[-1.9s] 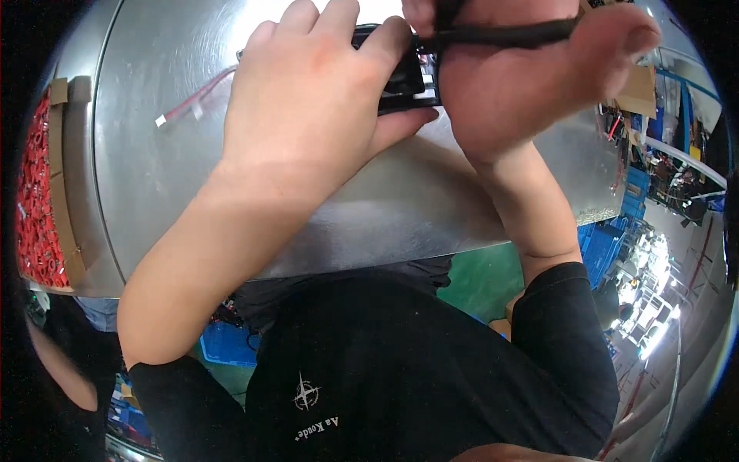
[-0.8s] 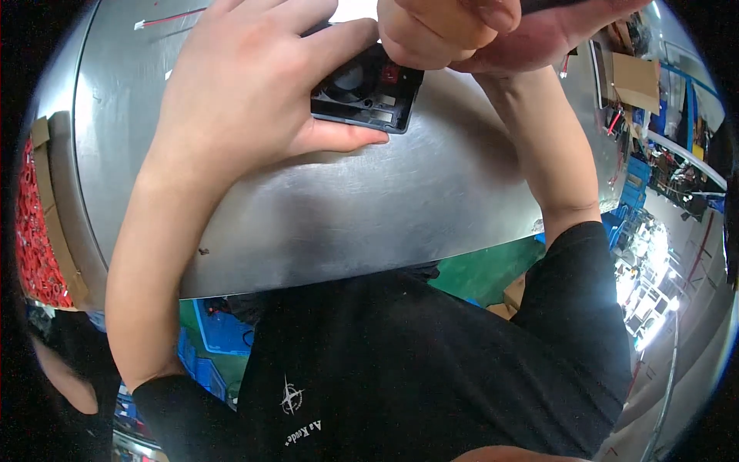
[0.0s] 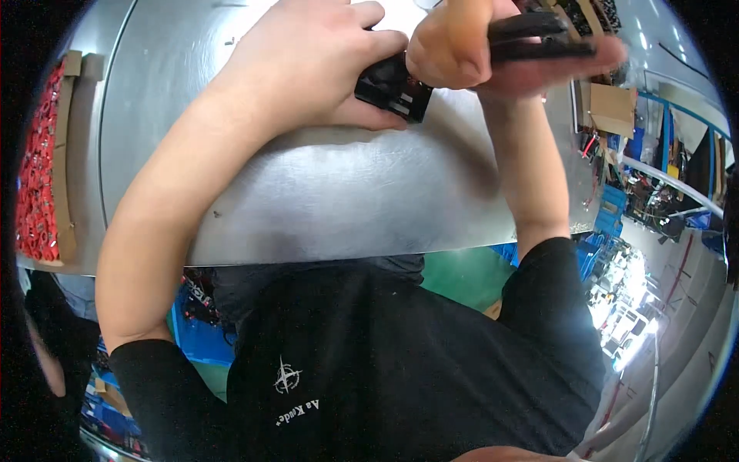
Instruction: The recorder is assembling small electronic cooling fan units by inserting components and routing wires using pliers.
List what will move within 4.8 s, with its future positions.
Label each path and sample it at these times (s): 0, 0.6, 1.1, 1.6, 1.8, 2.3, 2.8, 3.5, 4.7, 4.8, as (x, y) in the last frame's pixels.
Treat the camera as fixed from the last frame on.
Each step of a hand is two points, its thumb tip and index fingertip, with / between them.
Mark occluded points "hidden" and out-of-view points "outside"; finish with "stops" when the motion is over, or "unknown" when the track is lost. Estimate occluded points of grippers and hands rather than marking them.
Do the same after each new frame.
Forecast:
black dual-fan housing with red wires: (383, 83) (394, 70) (394, 72) (392, 71) (395, 71) (386, 69) (389, 78) (393, 33) (406, 74) (410, 75)
black-handled cutting pliers: (508, 40) (501, 61) (497, 67) (511, 72) (499, 68) (499, 66) (558, 62) (429, 55) (476, 58) (481, 68)
left hand: (382, 118)/(387, 49) (402, 109)/(412, 38) (402, 108)/(412, 36) (404, 107)/(411, 36) (412, 114)/(390, 46) (403, 112)/(397, 39) (347, 63)/(410, 14) (370, 85)/(370, 2) (401, 93)/(402, 35) (399, 94)/(397, 40)
right hand: (645, 58)/(446, 53) (636, 88)/outside (641, 103)/outside (637, 107)/outside (626, 110)/(546, 13) (627, 106)/(533, 9) (480, 1)/outside (401, 72)/(394, 81) (636, 119)/outside (638, 138)/outside

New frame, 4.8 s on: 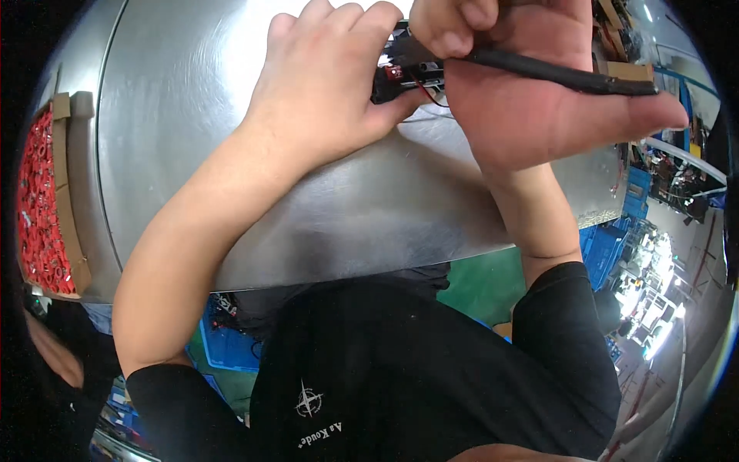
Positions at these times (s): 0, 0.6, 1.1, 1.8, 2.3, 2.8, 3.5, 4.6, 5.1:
black dual-fan housing with red wires: (413, 72) (408, 74) (399, 76) (417, 87) (432, 107) (445, 92) (416, 88) (402, 88) (360, 94)
black-handled cutting pliers: (491, 55) (483, 61) (482, 68) (526, 36) (547, 5) (526, 40) (504, 78) (467, 91) (368, 287)
left hand: (404, 94)/(393, 33) (408, 95)/(389, 44) (409, 94)/(381, 49) (399, 102)/(356, 52) (414, 114)/(384, 65) (405, 112)/(391, 48) (408, 103)/(370, 58) (410, 117)/(372, 62) (335, 148)/(272, 113)
right hand: (671, 125)/outside (658, 154)/outside (660, 150)/outside outside/(479, 16) unknown

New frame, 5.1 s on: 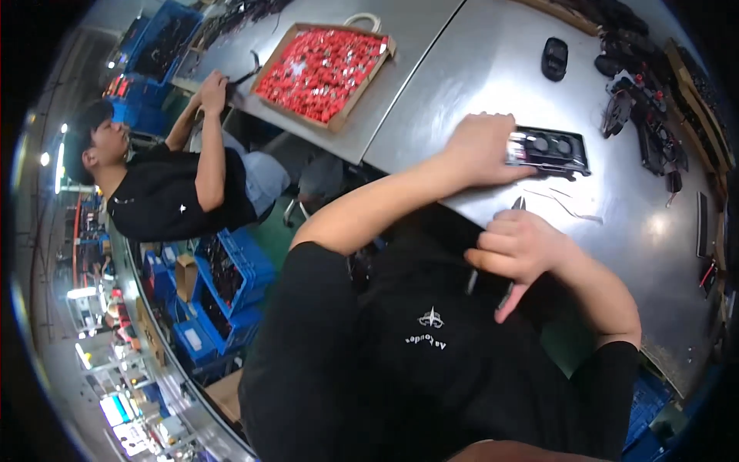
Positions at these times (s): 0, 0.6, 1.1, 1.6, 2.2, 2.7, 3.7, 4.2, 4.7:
black dual-fan housing with red wires: (548, 151) (354, 268) hidden hidden hidden hidden hidden hidden hidden
black-handled cutting pliers: (503, 260) (492, 254) (502, 194) (517, 176) (514, 165) (533, 164) (602, 175) stops
black dual-fan housing with red wires: hidden hidden hidden hidden (370, 3) (487, 34) (496, 31) (530, 75) (558, 132)
small red switch component: hidden hidden hidden hidden hidden hidden (553, 152) (583, 144) (601, 138)
left hand: (525, 175)/(502, 138) (350, 271)/(336, 253) (373, 72)/(371, 65) (292, 22)/(284, 35) (478, 31)/(446, 30) (433, 80)/(437, 70) (525, 85)/(517, 78) (522, 71)/(542, 44) (555, 102)/(571, 107)
right hand: (502, 320)/(481, 253) (485, 295)/(470, 237) (481, 237)/(493, 181) (491, 202)/(520, 162) (490, 195)/(514, 159) (509, 187)/(541, 161) (546, 156)/(551, 150) (576, 153)/(588, 143) (592, 144)/(603, 132)

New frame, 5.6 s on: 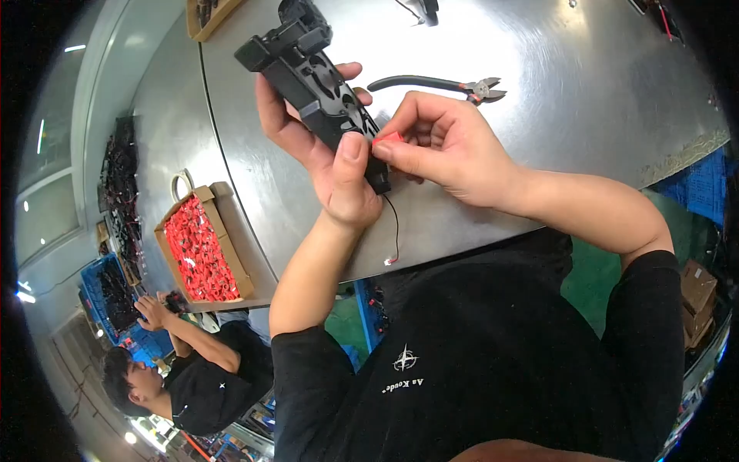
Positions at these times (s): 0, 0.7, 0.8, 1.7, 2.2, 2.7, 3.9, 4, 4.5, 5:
black dual-fan housing with red wires: (318, 95) (311, 90) (305, 93) (314, 86) (401, 123) (381, 130) (383, 124) (381, 122) (378, 122) (370, 126)
small red switch component: (387, 141) (367, 131) (361, 129) (352, 132) (354, 143) (357, 152) (365, 143) (361, 142) (358, 143) (347, 145)
left hand: (352, 130)/(261, 69) (348, 118)/(238, 59) (315, 120)/(246, 59) (311, 73)/(281, 45) (407, 136)/(388, 84) (279, 82)/(292, 72) (335, 116)/(344, 97) (338, 112)/(343, 91) (356, 152)/(314, 124) (343, 68)/(348, 61)
right hand: (381, 152)/(384, 146) (378, 134)/(358, 130) (379, 135)/(365, 131) (412, 57)/(403, 56) (412, 142)/(357, 78) (409, 152)/(369, 92) (414, 147)/(371, 90) (414, 146)/(375, 89) (411, 145)/(373, 86) (398, 148)/(363, 91)

